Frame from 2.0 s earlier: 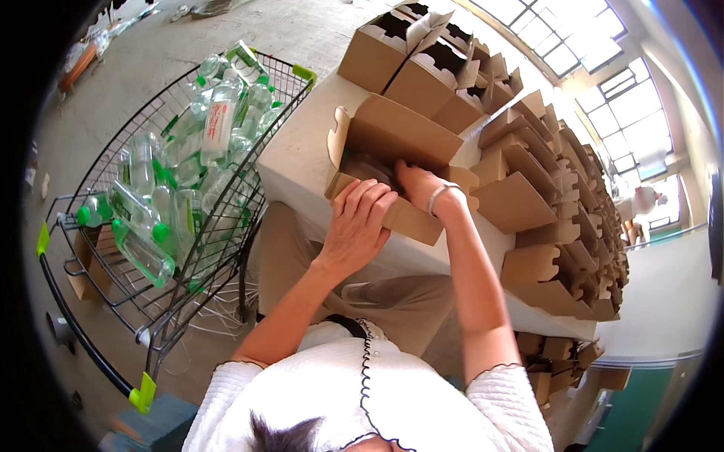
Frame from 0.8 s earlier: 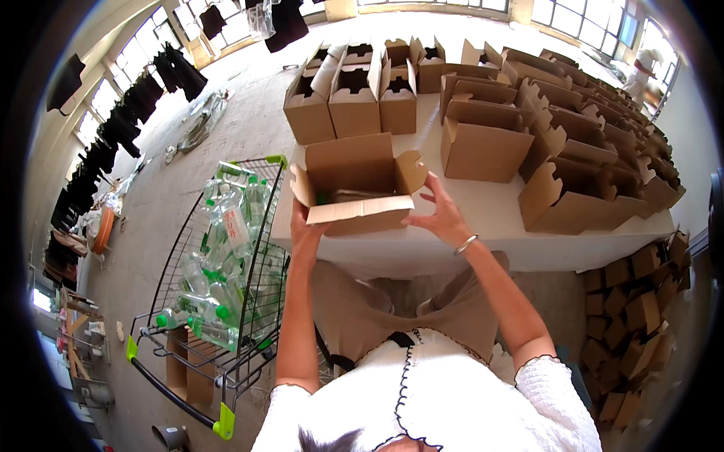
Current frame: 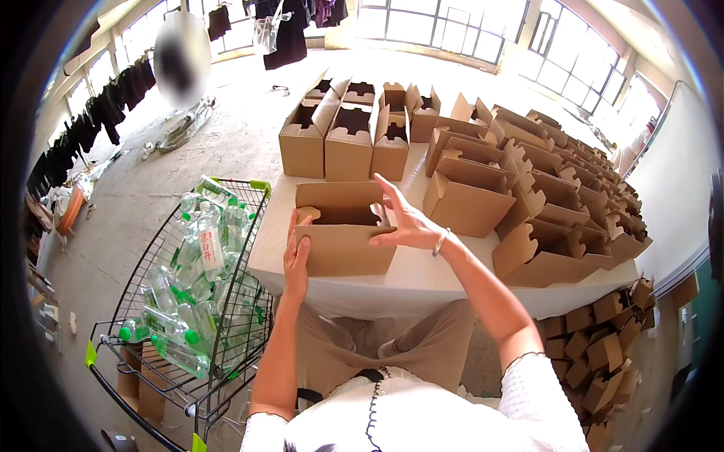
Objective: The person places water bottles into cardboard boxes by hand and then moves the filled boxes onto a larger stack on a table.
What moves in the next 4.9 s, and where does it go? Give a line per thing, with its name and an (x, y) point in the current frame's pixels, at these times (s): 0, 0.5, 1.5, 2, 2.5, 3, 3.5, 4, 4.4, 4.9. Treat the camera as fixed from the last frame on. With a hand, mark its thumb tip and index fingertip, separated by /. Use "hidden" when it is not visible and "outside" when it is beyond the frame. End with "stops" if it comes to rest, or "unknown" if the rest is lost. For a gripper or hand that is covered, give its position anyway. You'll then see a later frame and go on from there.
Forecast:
open brown cardboard box: (343, 229) (342, 235) (479, 127) (488, 70) (462, 92) (456, 95) (451, 106) stops
left hand: (305, 236)/(310, 218) (305, 242)/(293, 224) (381, 218)/(384, 201) (348, 220)/(346, 202) (345, 222)/(342, 203) (344, 224)/(342, 204) (342, 224)/(342, 202) (340, 224)/(339, 202) (340, 217)/(335, 201) (363, 266)/(354, 239)
right hand: (371, 242)/(378, 177) (382, 266)/(358, 209) (509, 142)/(504, 143) (490, 66)/(503, 71) (460, 92)/(477, 87) (453, 96)/(471, 88) (446, 114)/(456, 117) (456, 104)/(460, 104) (470, 165)/(468, 147) (453, 201)/(455, 181)

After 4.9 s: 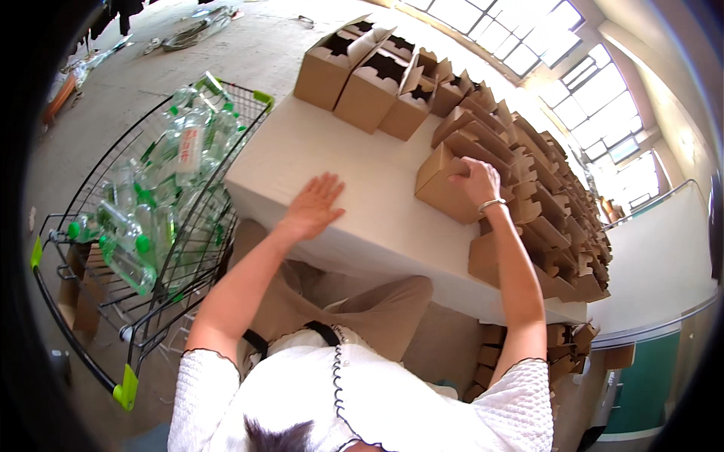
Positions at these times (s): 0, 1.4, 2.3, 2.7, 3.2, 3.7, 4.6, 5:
open brown cardboard box: (452, 183) (371, 173) (368, 175) (366, 173) (354, 152) (358, 153) (355, 151) (366, 148)
water bottle with white and red label: (190, 147) (190, 147) (190, 147) (190, 147) (190, 147) (190, 147) (203, 142) (207, 137)
left hand: (341, 213)/(340, 183) (329, 161)/(327, 150) (300, 139)/(310, 124) (306, 152)/(313, 147) (296, 153)/(300, 148) (339, 175)/(338, 148) (337, 176)/(331, 144) (340, 177)/(332, 144)
right hand: (452, 178)/(460, 160) (337, 218)/(336, 184) (344, 224)/(349, 193) (348, 201)/(350, 184) (325, 168)/(323, 157) (343, 173)/(346, 158) (190, 161)/(218, 152) (216, 122)/(206, 134)

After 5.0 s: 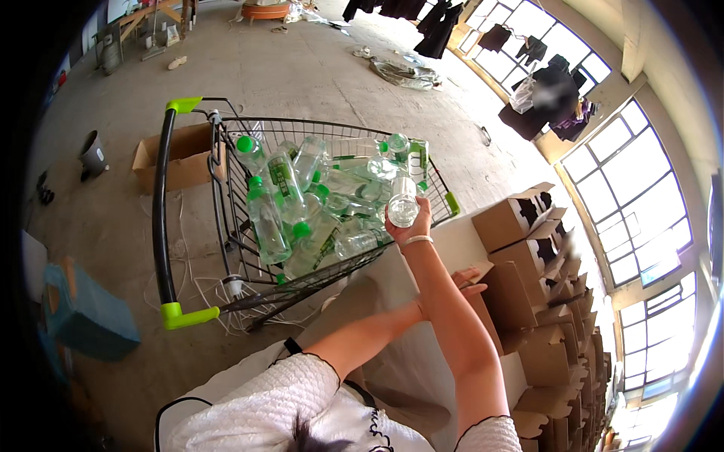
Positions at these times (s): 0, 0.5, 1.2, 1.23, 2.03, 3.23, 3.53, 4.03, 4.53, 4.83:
water bottle with white and red label: (403, 198) (473, 301) (519, 323) (518, 321) (499, 302) (497, 309) (489, 308) (489, 308) (477, 305) (471, 302)
left hand: (470, 310)/(484, 285) (454, 307)/(472, 275) (459, 305)/(477, 282) (459, 305)/(478, 283) (460, 308)/(479, 287) (461, 302)/(480, 285) (459, 300)/(478, 283) stops
right hand: (418, 194)/(400, 193) (487, 325)/(460, 303) (509, 350)/(532, 329) (510, 348)/(531, 326) (502, 309)/(513, 300) (512, 315)/(505, 313) (494, 313)/(495, 313) (487, 325)/(494, 328) (479, 321)/(482, 326) (481, 334)/(479, 321)

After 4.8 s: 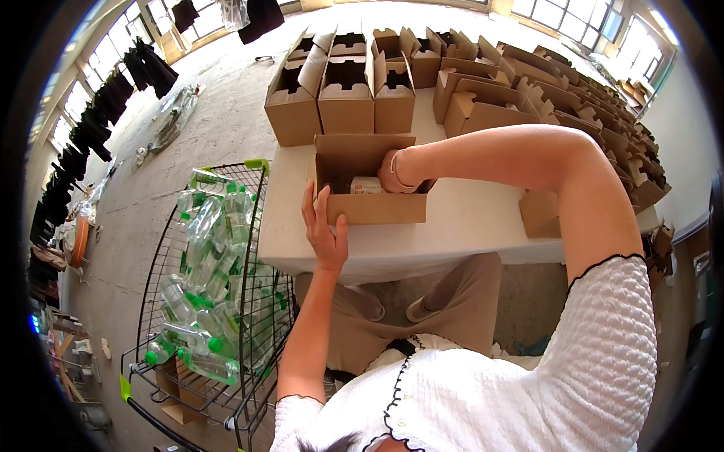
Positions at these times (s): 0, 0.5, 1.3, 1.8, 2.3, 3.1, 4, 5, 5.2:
open brown cardboard box: (369, 181) (374, 181) (378, 184) (371, 177) (368, 177) (400, 178) (366, 167) stops
water bottle with white and red label: (366, 186) (372, 185) (386, 187) (379, 181) (373, 185) (408, 187) (375, 176) stops
pair of open brown cardboard boxes: (480, 103) (480, 103) (480, 103) (480, 103) (480, 103) (480, 103) (483, 112) (511, 180) (507, 196)
left hand: (342, 211)/(326, 185) (342, 210)/(326, 184) (337, 208)/(313, 181) (345, 193)/(327, 175) (343, 207)/(331, 192) (371, 198)/(354, 176) (338, 206)/(316, 187) stops
right hand: (407, 193)/(397, 183) (400, 190)/(399, 183) (414, 171)/(406, 155) (426, 219)/(442, 149) (398, 213)/(410, 155) (410, 217)/(435, 189) (455, 76)/(475, 75) (534, 172)/(529, 174) (522, 189)/(519, 195)

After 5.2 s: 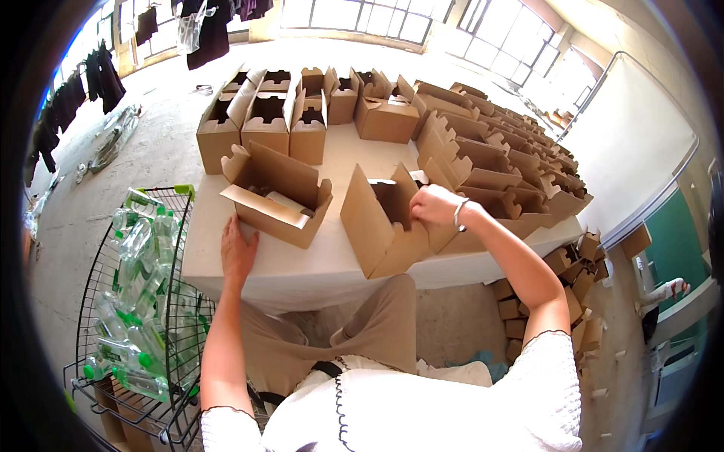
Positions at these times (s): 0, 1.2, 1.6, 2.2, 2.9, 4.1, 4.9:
open brown cardboard box: (277, 194) (282, 195) (280, 197) (266, 212) (273, 208) (257, 224) (258, 229)
water bottle with white and red label: (284, 202) (286, 202) (285, 205) (279, 217) (283, 214) (274, 227) (275, 231)
pair of open brown cardboard boxes: (404, 217) (389, 212) stops
left hand: (254, 235)/(233, 215) (258, 234)/(235, 214) (260, 241)/(236, 218) (250, 253)/(239, 239) (254, 249)/(238, 230) (242, 262)/(236, 258) (244, 269)/(238, 262)
right hand: (416, 208)/(415, 215) (293, 184)/(311, 177) (382, 123)/(390, 111) (386, 117)/(385, 116) (369, 129)/(367, 122) (376, 85)/(382, 87) (383, 90)/(385, 95)

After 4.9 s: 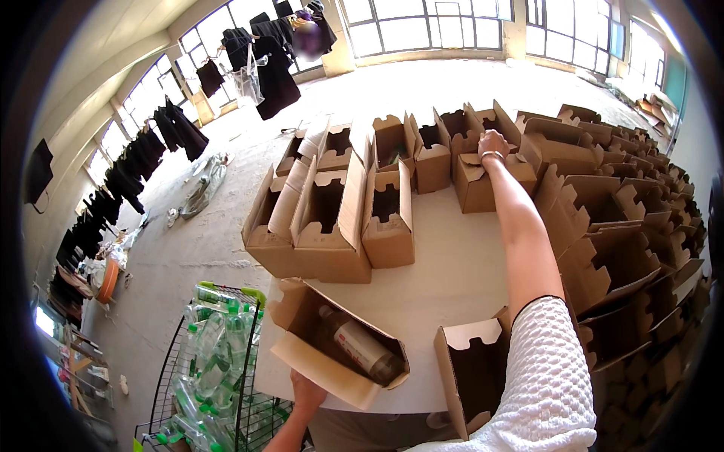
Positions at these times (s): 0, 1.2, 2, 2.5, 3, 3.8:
open brown cardboard box: (338, 342) (335, 353) (343, 347) (336, 351) (343, 340) (353, 311)
water bottle with white and red label: (359, 345) (360, 356) (361, 349) (358, 353) (363, 344) (363, 321)
open brown cardboard box: (493, 125) (490, 126) (485, 129) (489, 124) (497, 104) (645, 116)
left hand: (326, 374)/(320, 366) (327, 385)/(319, 374) (330, 374)/(324, 367) (328, 381)/(319, 372) (328, 370)/(322, 364) (338, 353)/(309, 327)
right hand: (481, 132)/(485, 137) (477, 129)/(483, 129) (486, 143)/(487, 141) (487, 139)/(488, 139) (492, 126)/(498, 128) (661, 135)/(666, 155)

